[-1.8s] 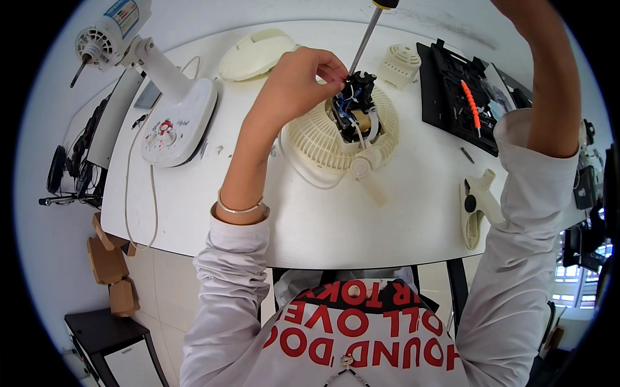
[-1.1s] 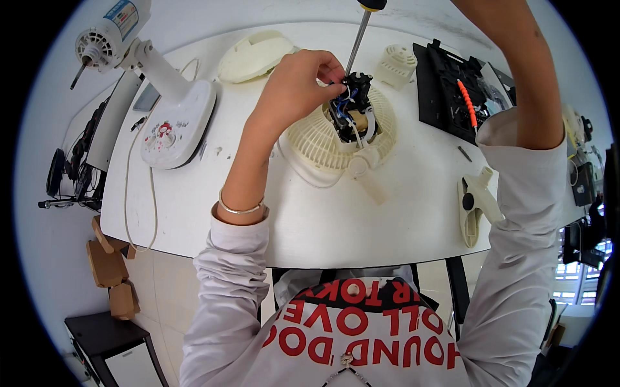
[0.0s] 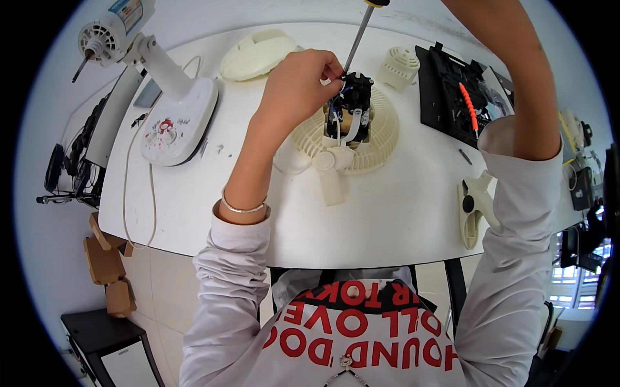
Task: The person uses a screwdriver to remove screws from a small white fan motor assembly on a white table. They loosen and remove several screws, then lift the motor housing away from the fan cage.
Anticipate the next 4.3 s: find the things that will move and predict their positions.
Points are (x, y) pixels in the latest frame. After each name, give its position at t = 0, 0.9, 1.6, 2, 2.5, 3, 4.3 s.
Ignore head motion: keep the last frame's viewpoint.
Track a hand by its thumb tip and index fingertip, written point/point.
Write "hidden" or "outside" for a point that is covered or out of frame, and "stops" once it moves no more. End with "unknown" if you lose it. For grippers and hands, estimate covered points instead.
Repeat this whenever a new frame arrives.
black and yellow screwdriver: (369, 11) (451, 21) (428, 20) (424, 18) (401, 13) (399, 15) (393, 16)
left hand: (335, 83)/(329, 78) (345, 83)/(343, 73) (345, 82)/(340, 75) (346, 83)/(341, 76) (345, 81)/(341, 76) (347, 81)/(343, 78) (342, 87)/(343, 82)

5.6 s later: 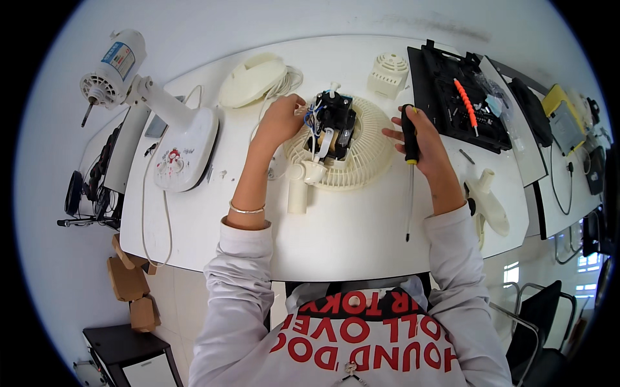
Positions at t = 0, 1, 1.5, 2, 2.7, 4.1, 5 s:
black and yellow screwdriver: (412, 168) (412, 171) (425, 144) (432, 125) (433, 98) (437, 161) (440, 157)
cream fan cage with motor assembly: (337, 138) (342, 134) (346, 122) (348, 110) (337, 76) (344, 135) (342, 135)
left hand: (305, 110)/(299, 106) (301, 108)/(303, 91) (283, 115)/(289, 79) (296, 103)/(293, 76) (287, 80)/(259, 43) (296, 163)/(268, 137) (298, 170)/(269, 141)
right hand: (408, 104)/(401, 108) (394, 115)/(399, 103) (402, 83)/(404, 73) (393, 51)/(396, 39) (399, 28)/(403, 13) (411, 156)/(421, 130) (414, 159)/(417, 130)

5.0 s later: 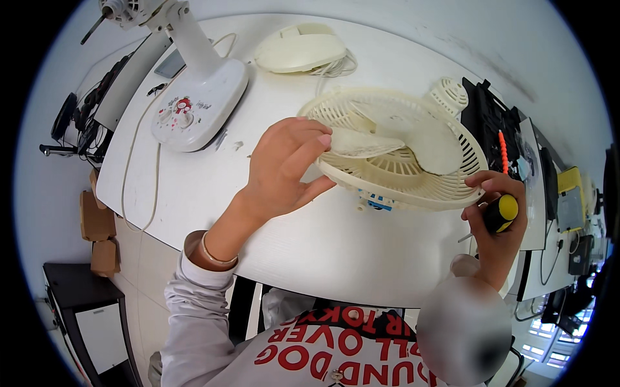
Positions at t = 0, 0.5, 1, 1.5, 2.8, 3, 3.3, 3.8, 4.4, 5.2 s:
black and yellow screwdriver: (491, 221) (492, 210) (484, 175) (472, 168) (439, 215) (415, 205) (410, 209) (411, 210) (426, 206) (417, 203)
cream fan cage with motor assembly: (393, 150) (391, 148) (383, 128) (383, 120) (367, 109) stops
small silver screw: hidden hidden (304, 147) (304, 147) (304, 147) (304, 147) (304, 147) (276, 124) (243, 98) (272, 118)
left hand: (339, 175)/(334, 138) (337, 171)/(329, 129) (330, 141)/(279, 95) (356, 179)/(354, 157) (231, 117)/(231, 113) (249, 131)/(249, 123) (301, 156)/(300, 140) (309, 160)/(308, 155) (244, 106)/(244, 103) (269, 129)/(264, 126)
right hand: (463, 209)/(484, 188) (461, 196)/(484, 175) (458, 147)/(476, 122) (453, 127)/(460, 100) (487, 222)/(468, 206) (461, 236)/(444, 215) (455, 240)/(442, 219) (453, 241)/(435, 219) (465, 243)/(452, 219) (461, 239)/(448, 214)

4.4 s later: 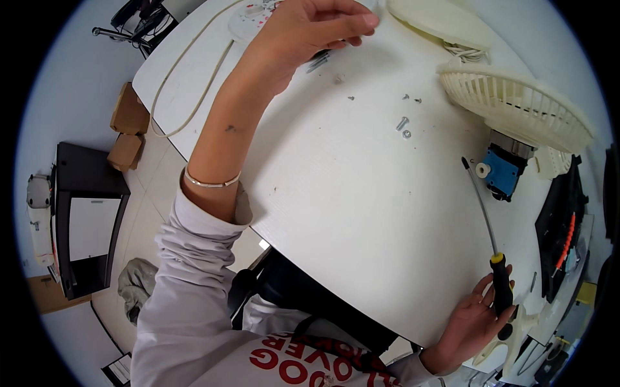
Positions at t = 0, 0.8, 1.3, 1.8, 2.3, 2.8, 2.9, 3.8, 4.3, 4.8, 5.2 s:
black and yellow screwdriver: (496, 253) (490, 244) (488, 250) (481, 252) (476, 249) (469, 245) (468, 244) (465, 238) (479, 238) stops
small silver screw: (374, 27) (392, 68) (391, 98) (407, 106) stops
left hand: (377, 34)/(373, 33) (390, 79)/(385, 72) (379, 100)/(381, 95) (390, 105)/(398, 89) (386, 104)/(400, 99) (400, 115)/(411, 106) (403, 115)/(412, 104) (409, 111)/(412, 101) (335, 14)/(344, 11) outside (319, 32)/(326, 27)
right hand: (510, 310)/(511, 278) (509, 303)/(510, 271) (508, 306)/(509, 273) (505, 303)/(504, 272) (503, 298)/(502, 269) (500, 295)/(499, 267) (499, 294)/(498, 266) (496, 291)/(495, 261) (497, 294)/(500, 266) stops

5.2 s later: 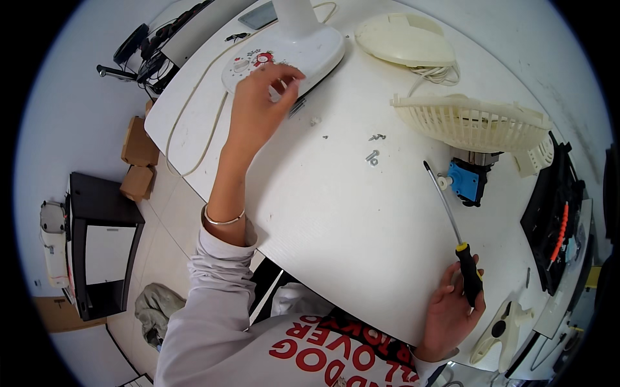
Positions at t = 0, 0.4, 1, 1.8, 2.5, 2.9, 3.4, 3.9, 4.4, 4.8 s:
black and yellow screwdriver: (460, 243) (457, 243) (452, 242) (435, 238) (430, 240) (431, 241) (433, 241) (433, 239) (447, 245) (445, 261)
small silver screw: (373, 138) (373, 138) (373, 138) hidden hidden hidden hidden (376, 140) (383, 157) (400, 179)
left hand: (293, 83)/(299, 77) (281, 97)/(291, 89) (348, 135)/(355, 129) (354, 137)/(362, 127) (350, 130)/(357, 124) (350, 131)/(357, 125) (358, 131)/(362, 125) (361, 138)/(363, 130) (370, 158)/(370, 147) (383, 184)/(385, 167)
right hand: (481, 293)/(484, 266) (480, 294)/(482, 266) (478, 294)/(479, 266) (457, 286)/(459, 261) (445, 287)/(448, 262) (446, 289)/(450, 263) (454, 287)/(456, 262) (458, 287)/(459, 262) (468, 303)/(473, 274) (476, 323)/(478, 290)

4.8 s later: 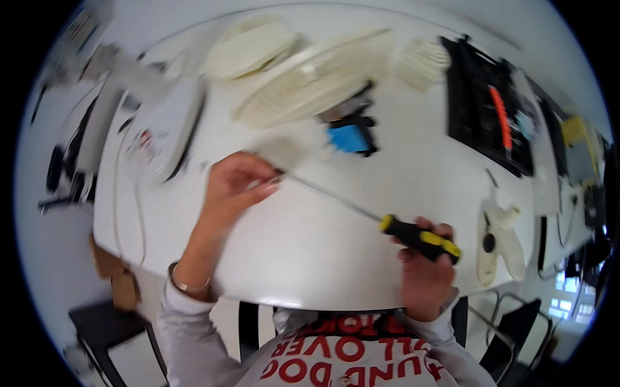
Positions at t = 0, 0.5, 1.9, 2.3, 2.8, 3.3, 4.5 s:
black and yellow screwdriver: (379, 220) (400, 216) (380, 236) (408, 230) (479, 212) (482, 200) (457, 202)
cream fan cage with motor assembly: (323, 87) (323, 87) (323, 87) (323, 87) (322, 86) (357, 86) (358, 88)
small silver screw: (276, 178) (276, 175) (265, 183) (300, 182) (380, 151) (411, 123) (401, 124)
left hand: (273, 188)/(266, 174) (282, 186)/(276, 169) (266, 198)/(261, 185) (299, 204)/(304, 181) (328, 156)/(328, 150) (375, 147)/(370, 149) (370, 159)/(372, 150)
right hand: (448, 259)/(435, 225) (460, 249)/(448, 219) (438, 295)/(436, 248) (456, 294)/(486, 245) (517, 280)/(545, 244) (500, 279)/(535, 255) (464, 280)/(502, 270)

